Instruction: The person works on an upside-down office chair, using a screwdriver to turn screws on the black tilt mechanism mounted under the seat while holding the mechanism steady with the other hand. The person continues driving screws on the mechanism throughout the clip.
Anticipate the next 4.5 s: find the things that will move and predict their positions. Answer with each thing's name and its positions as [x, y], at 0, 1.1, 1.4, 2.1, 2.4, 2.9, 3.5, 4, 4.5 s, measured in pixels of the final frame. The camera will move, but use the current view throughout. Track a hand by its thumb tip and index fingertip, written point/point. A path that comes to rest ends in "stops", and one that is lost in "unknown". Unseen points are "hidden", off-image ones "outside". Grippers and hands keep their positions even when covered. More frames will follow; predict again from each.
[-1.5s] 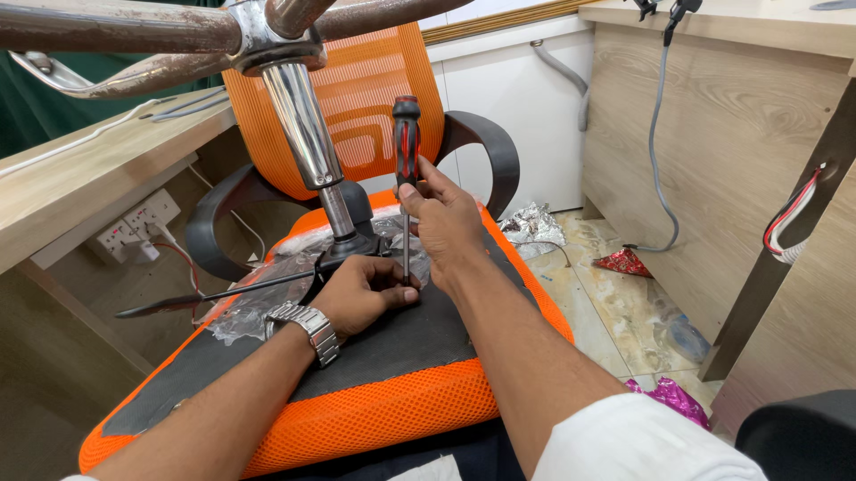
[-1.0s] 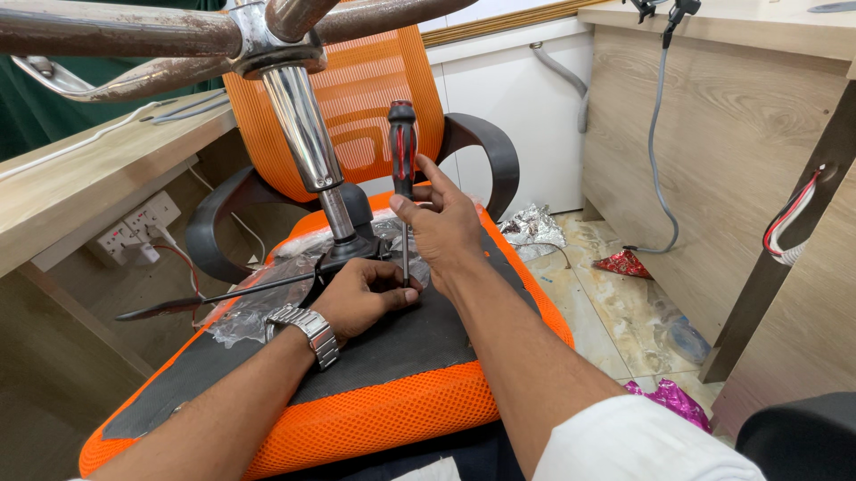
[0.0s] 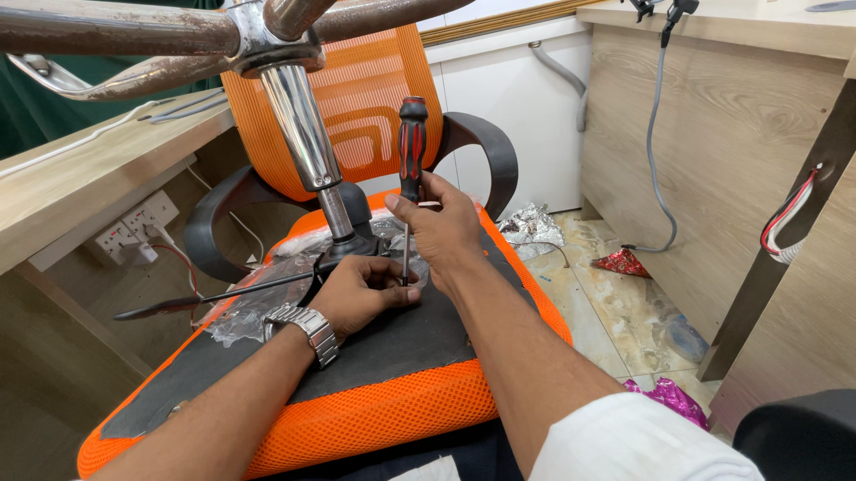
red and black screwdriver: [411, 179] [417, 179] [418, 180] [406, 175] [385, 173] [408, 177] [401, 175] [388, 174] [398, 176]
left hand: [418, 297]/[415, 284] [419, 300]/[416, 288] [420, 301]/[402, 299] [416, 299]/[407, 293] [416, 299]/[411, 292] [415, 301]/[405, 296] [420, 300]/[405, 301] [417, 302]/[399, 297] [419, 295]/[413, 289]
right hand: [388, 199]/[400, 178] [383, 195]/[393, 195] [395, 189]/[405, 192] [388, 182]/[393, 191] [374, 184]/[382, 188] [400, 178]/[391, 182] [378, 175]/[386, 185] [380, 182]/[389, 176] [393, 186]/[403, 166]

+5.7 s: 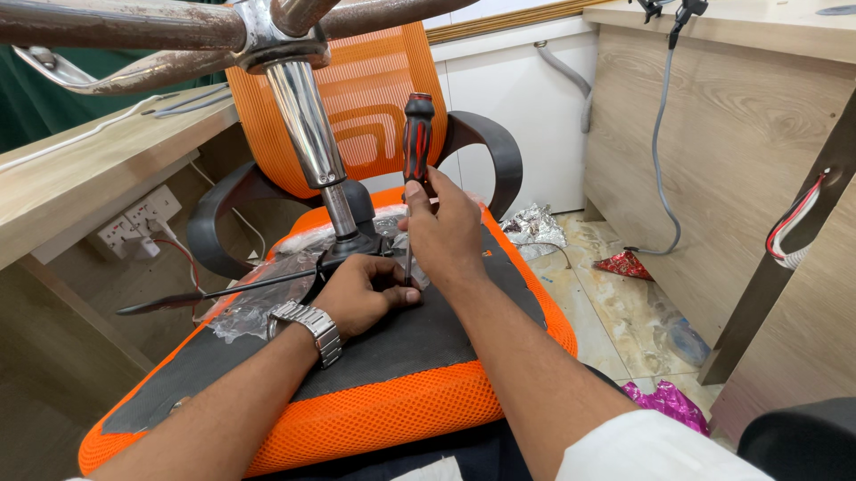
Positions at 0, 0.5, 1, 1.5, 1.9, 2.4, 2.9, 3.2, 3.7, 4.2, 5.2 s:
red and black screwdriver: [415, 172] [417, 174] [413, 183] [461, 173] [452, 174] [447, 171] [448, 170] [435, 176] [420, 175] [404, 181] [399, 176]
left hand: [421, 296]/[413, 294] [417, 296]/[419, 285] [420, 294]/[416, 288] [404, 291]/[408, 282] [416, 298]/[416, 279] [418, 298]/[425, 271] [421, 302]/[414, 288] [418, 295]/[412, 289] [415, 298]/[416, 280] [411, 298]/[418, 278] [423, 300]/[409, 296]
right hand: [407, 185]/[405, 177] [409, 187]/[422, 163] [410, 199]/[410, 178] [451, 184]/[474, 163] [442, 179]/[466, 157] [439, 182]/[461, 156] [437, 185]/[464, 158] [426, 190]/[442, 158] [414, 193]/[424, 153] [387, 206]/[407, 194] [382, 180]/[382, 198]

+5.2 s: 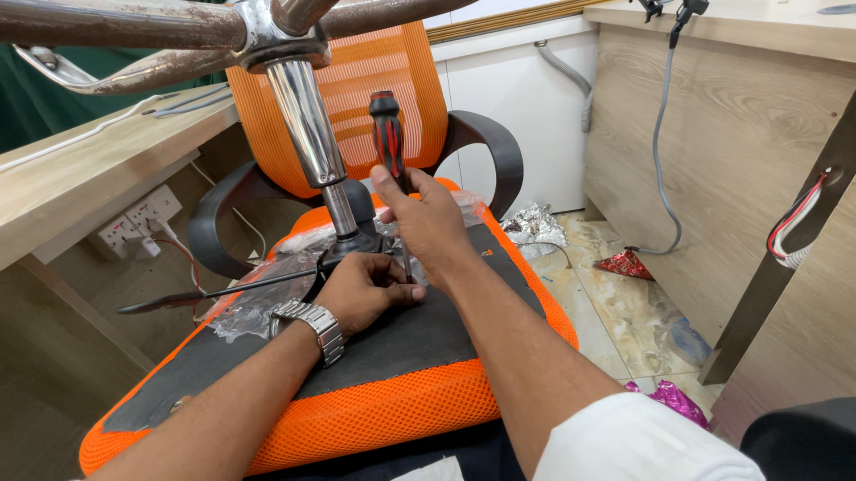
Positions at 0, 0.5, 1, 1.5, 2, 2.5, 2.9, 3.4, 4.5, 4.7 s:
red and black screwdriver: [396, 171] [397, 167] [406, 173] [398, 174] [397, 173] [406, 172] stops
right hand: [380, 176]/[379, 193] [394, 176]/[388, 176] [398, 185]/[403, 160] [390, 188]/[398, 168] [378, 188]/[382, 191] [398, 183]/[398, 190] [388, 203]/[402, 202] [390, 188]/[405, 199] [392, 199]/[405, 162] [407, 194]/[408, 163]

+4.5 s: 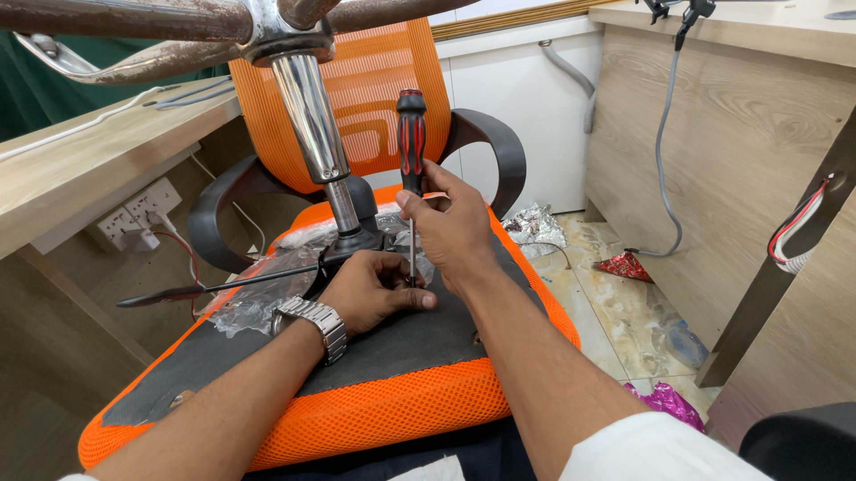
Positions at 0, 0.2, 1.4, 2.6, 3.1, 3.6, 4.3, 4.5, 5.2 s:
red and black screwdriver: [412, 176] [417, 176] [434, 172] [407, 172] [406, 172] [413, 171] [410, 173] [411, 173] [419, 172]
left hand: [432, 307]/[418, 293] [425, 301]/[421, 287] [426, 294]/[420, 285] [426, 290]/[414, 295] [424, 301]/[420, 293] [422, 300]/[407, 296] [423, 295]/[420, 289] stops
right hand: [399, 197]/[412, 160] [414, 192]/[415, 161] [418, 170]/[426, 171] [390, 193]/[406, 166] [400, 189]/[409, 170] [394, 187]/[400, 188] [399, 191]/[420, 151] [393, 187]/[405, 165] [394, 195]/[411, 173]

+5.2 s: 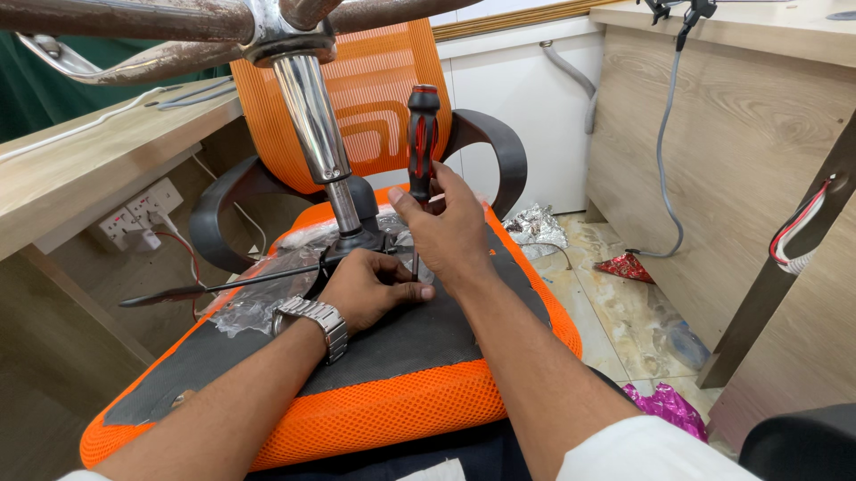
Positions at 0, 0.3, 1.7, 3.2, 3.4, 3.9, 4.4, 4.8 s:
red and black screwdriver: [420, 172] [423, 172] [409, 177] [425, 173] [422, 174] [431, 168] [433, 172] [438, 172]
right hand: [395, 195]/[411, 173] [403, 194]/[425, 152] [399, 184]/[406, 177] [418, 183]/[423, 170] [415, 184]/[418, 172] [421, 180]/[429, 168] [420, 182]/[435, 164] [425, 183]/[442, 167]

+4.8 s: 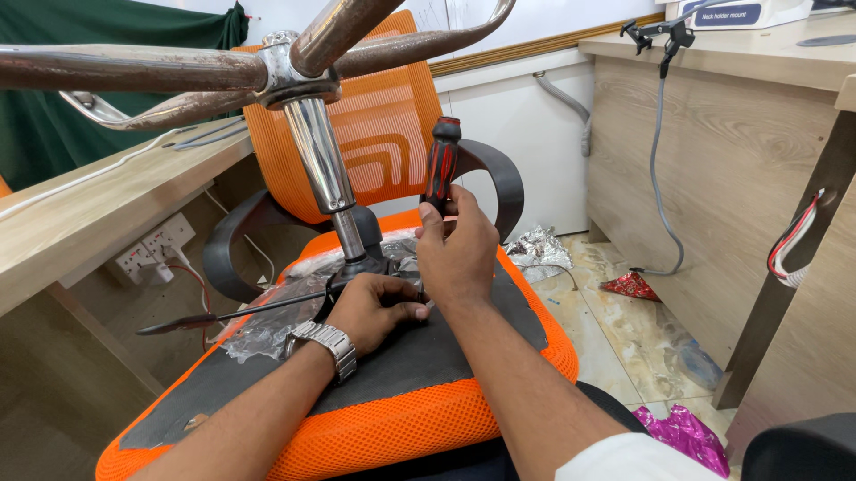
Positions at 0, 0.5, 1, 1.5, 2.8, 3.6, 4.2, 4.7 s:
red and black screwdriver: [436, 196] [429, 196] [420, 201] [422, 200] [407, 201] [413, 209] [397, 213] [400, 212]
left hand: [426, 314]/[423, 299] [426, 314]/[423, 303] [423, 310]/[423, 301] [428, 313]/[423, 301] [416, 314]/[428, 289] [416, 304]/[421, 288] [421, 302]/[424, 294] [418, 293]/[418, 290]
right hand: [424, 208]/[439, 192] [421, 212]/[429, 192] [403, 212]/[433, 190] [408, 211]/[418, 189] [393, 213]/[404, 191] [393, 241]/[399, 222] [386, 236]/[388, 214] [391, 223]/[391, 214]

